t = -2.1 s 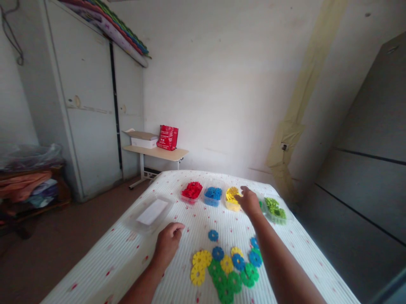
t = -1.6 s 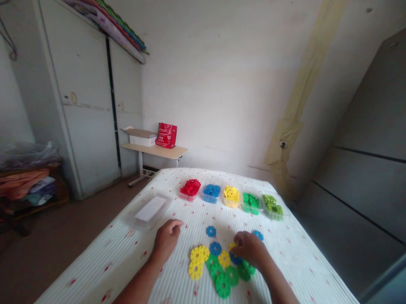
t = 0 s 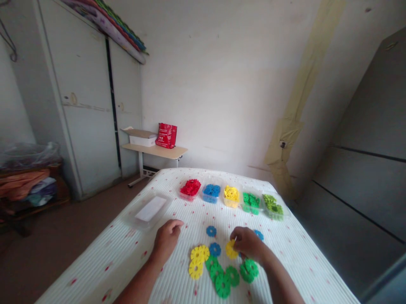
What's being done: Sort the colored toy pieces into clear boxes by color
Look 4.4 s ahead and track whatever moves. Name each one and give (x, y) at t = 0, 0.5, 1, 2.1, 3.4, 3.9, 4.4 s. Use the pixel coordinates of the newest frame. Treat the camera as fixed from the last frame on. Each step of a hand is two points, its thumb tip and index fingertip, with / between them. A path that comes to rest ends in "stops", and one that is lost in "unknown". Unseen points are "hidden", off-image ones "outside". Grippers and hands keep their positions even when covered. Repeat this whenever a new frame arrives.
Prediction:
yellow snowflake disc: (233, 245) (234, 199) hidden hidden hidden hidden hidden
yellow snowflake disc: (232, 251) (233, 202) hidden hidden hidden hidden hidden
left hand: (179, 227)/(184, 226) (178, 227)/(183, 225) (178, 227)/(184, 226) (178, 228)/(183, 226) (178, 228)/(183, 226) (182, 229)/(188, 227) (214, 250)/(216, 248)
right hand: (238, 249)/(231, 244) (237, 202)/(234, 198) (247, 211)/(244, 210) (256, 241)/(262, 244) (263, 206)/(266, 203) (273, 233)/(270, 235) (272, 234)/(269, 235)

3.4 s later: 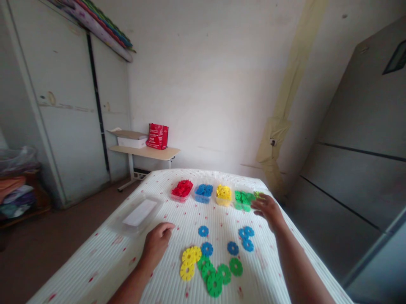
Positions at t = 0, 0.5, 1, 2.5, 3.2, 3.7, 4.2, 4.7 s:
blue snowflake disc: (207, 249) (207, 249) (209, 250) (203, 235) (204, 201) hidden hidden hidden
blue snowflake disc: (203, 231) (203, 231) (203, 231) (205, 233) (205, 200) hidden hidden hidden
green snowflake disc: (236, 267) (236, 267) (236, 267) (236, 267) (236, 267) (236, 267) (238, 265) (229, 272)
left hand: (169, 230)/(174, 228) (173, 232)/(179, 229) (206, 250)/(207, 248) (203, 241)/(206, 234) (202, 201)/(203, 197) (184, 219)/(189, 218) (175, 233)/(178, 231) (174, 232)/(179, 231)
right hand: (253, 203)/(256, 200) (263, 228)/(261, 230) (262, 229)/(260, 231) (262, 230)/(259, 231) (262, 230)/(260, 231) (260, 229)/(257, 231) (242, 271)/(234, 263) (237, 280)/(225, 272)

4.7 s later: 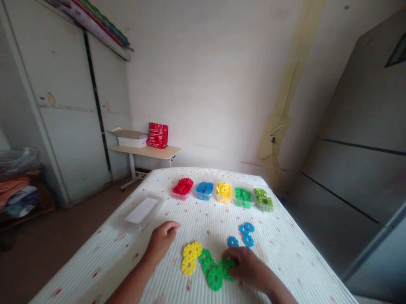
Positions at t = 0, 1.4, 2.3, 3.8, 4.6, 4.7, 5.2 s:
blue snowflake disc: (233, 242) (233, 242) (233, 242) (228, 234) hidden hidden hidden
blue snowflake disc: (248, 241) (248, 241) (248, 241) (229, 233) hidden hidden hidden
left hand: (176, 229)/(180, 227) (175, 230)/(180, 228) (212, 235)/(216, 233) (226, 230)/(228, 226) (176, 225)/(176, 225) (174, 227)/(175, 227) (173, 228)/(175, 227)
right hand: (237, 274)/(225, 266) (262, 226)/(260, 230) (261, 228)/(259, 231) (261, 228)/(259, 232) (240, 239)/(240, 245) (226, 260)/(226, 256) (217, 283)/(215, 272)

